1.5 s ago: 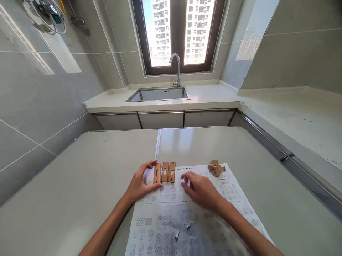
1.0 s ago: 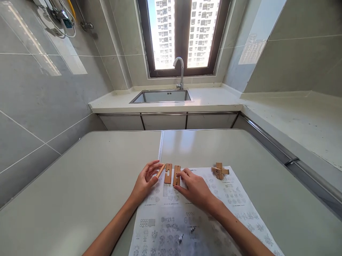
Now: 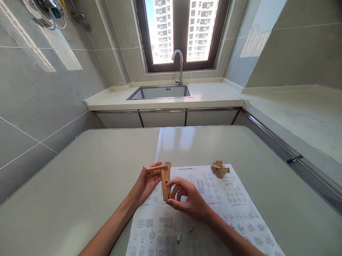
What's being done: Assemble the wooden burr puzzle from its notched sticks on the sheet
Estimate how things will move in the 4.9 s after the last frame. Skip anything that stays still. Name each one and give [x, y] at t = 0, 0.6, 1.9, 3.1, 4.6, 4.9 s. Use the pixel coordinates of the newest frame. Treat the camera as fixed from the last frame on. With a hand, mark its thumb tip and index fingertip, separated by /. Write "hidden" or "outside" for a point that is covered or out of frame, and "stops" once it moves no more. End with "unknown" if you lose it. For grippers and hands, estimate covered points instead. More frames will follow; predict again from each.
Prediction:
wooden stick with central slot: [157, 169] [158, 173] [160, 173] [164, 178] [166, 180] [167, 179]
notched wooden stick: [166, 185] [163, 189] [173, 178] stops
left hand: [145, 164]/[162, 163] [145, 168]/[165, 167] [161, 187]/[162, 166] [168, 196]/[164, 168] [171, 198]/[168, 169] [172, 198]/[169, 170]
right hand: [166, 204]/[167, 189] [166, 207]/[163, 192] [183, 175]/[176, 175] [182, 175]/[178, 176] [182, 177]/[178, 178] [181, 178]/[177, 179]

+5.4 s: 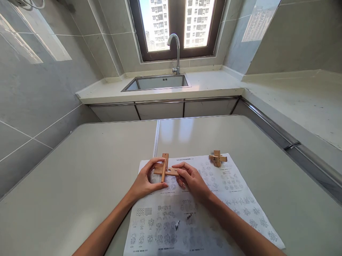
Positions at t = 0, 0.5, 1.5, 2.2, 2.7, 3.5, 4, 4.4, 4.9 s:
wooden stick with central slot: [164, 171] [163, 170] [160, 169] [148, 156] [151, 158] [155, 166] [157, 168] [159, 170] [162, 177]
notched wooden stick: [167, 171] [168, 171] [166, 168] [153, 153] [156, 155] [160, 170] [163, 174] [165, 176] [170, 185]
C-notched wooden stick: [166, 161] [166, 161] [166, 161] [166, 161] [173, 169] [178, 166] [180, 166] [180, 164] [172, 177]
left hand: [167, 185]/[165, 161] [168, 187]/[164, 161] [156, 162]/[155, 173] [145, 154]/[150, 157] [148, 154]/[148, 164] [152, 159]/[152, 168] [155, 161]/[154, 169] [157, 162]/[156, 171] [161, 168]/[161, 175]
right hand: [178, 169]/[174, 170] [178, 168]/[174, 169] [179, 168]/[174, 166] [163, 192]/[157, 177] [176, 175]/[171, 168] [175, 166]/[178, 172] [179, 163]/[180, 162] [186, 158]/[183, 163] [178, 167]/[175, 172]

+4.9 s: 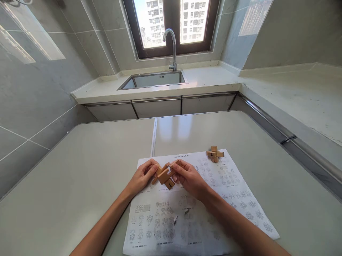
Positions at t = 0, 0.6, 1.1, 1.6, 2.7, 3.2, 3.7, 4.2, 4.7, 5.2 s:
notched wooden stick: [167, 182] [169, 185] [168, 185] [166, 185] [164, 188] [163, 186] [172, 181] [166, 187] stops
C-notched wooden stick: [167, 174] [170, 173] [170, 173] [164, 174] [162, 180] [162, 178] [166, 178] [162, 179] stops
right hand: [174, 164]/[172, 169] [174, 164]/[173, 170] [173, 163]/[173, 172] [170, 168]/[169, 174] [168, 174]/[166, 179] [169, 171]/[165, 179] [171, 167]/[167, 177] [169, 172]/[161, 178] stops

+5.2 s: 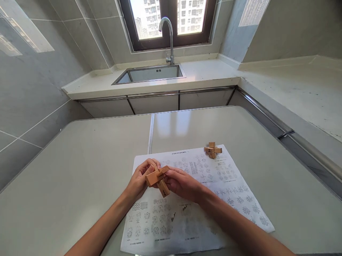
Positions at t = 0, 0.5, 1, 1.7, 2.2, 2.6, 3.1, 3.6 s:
wooden stick with central slot: [157, 172] [157, 175] [157, 170] [164, 165] [157, 171] [161, 161] [197, 149] [197, 149]
notched wooden stick: [162, 186] [157, 175] [157, 168] [162, 165] [155, 172] [161, 162] [198, 151] [198, 151]
C-notched wooden stick: [157, 176] [155, 173] [157, 171] [164, 165] [156, 171] [162, 162] [197, 149] [197, 149]
left hand: [153, 165]/[154, 174] [145, 160]/[162, 163] [154, 167]/[160, 156] [170, 189]/[159, 153] [167, 187]/[159, 157] [156, 167]/[154, 150] [147, 156]/[148, 149] [138, 150]/[138, 148]
right hand: [165, 170]/[156, 174] [165, 167]/[157, 170] [166, 169]/[159, 163] [171, 160]/[165, 162] [165, 169]/[157, 170] [167, 169]/[163, 174] [188, 148]/[187, 150] [194, 145]/[192, 149]

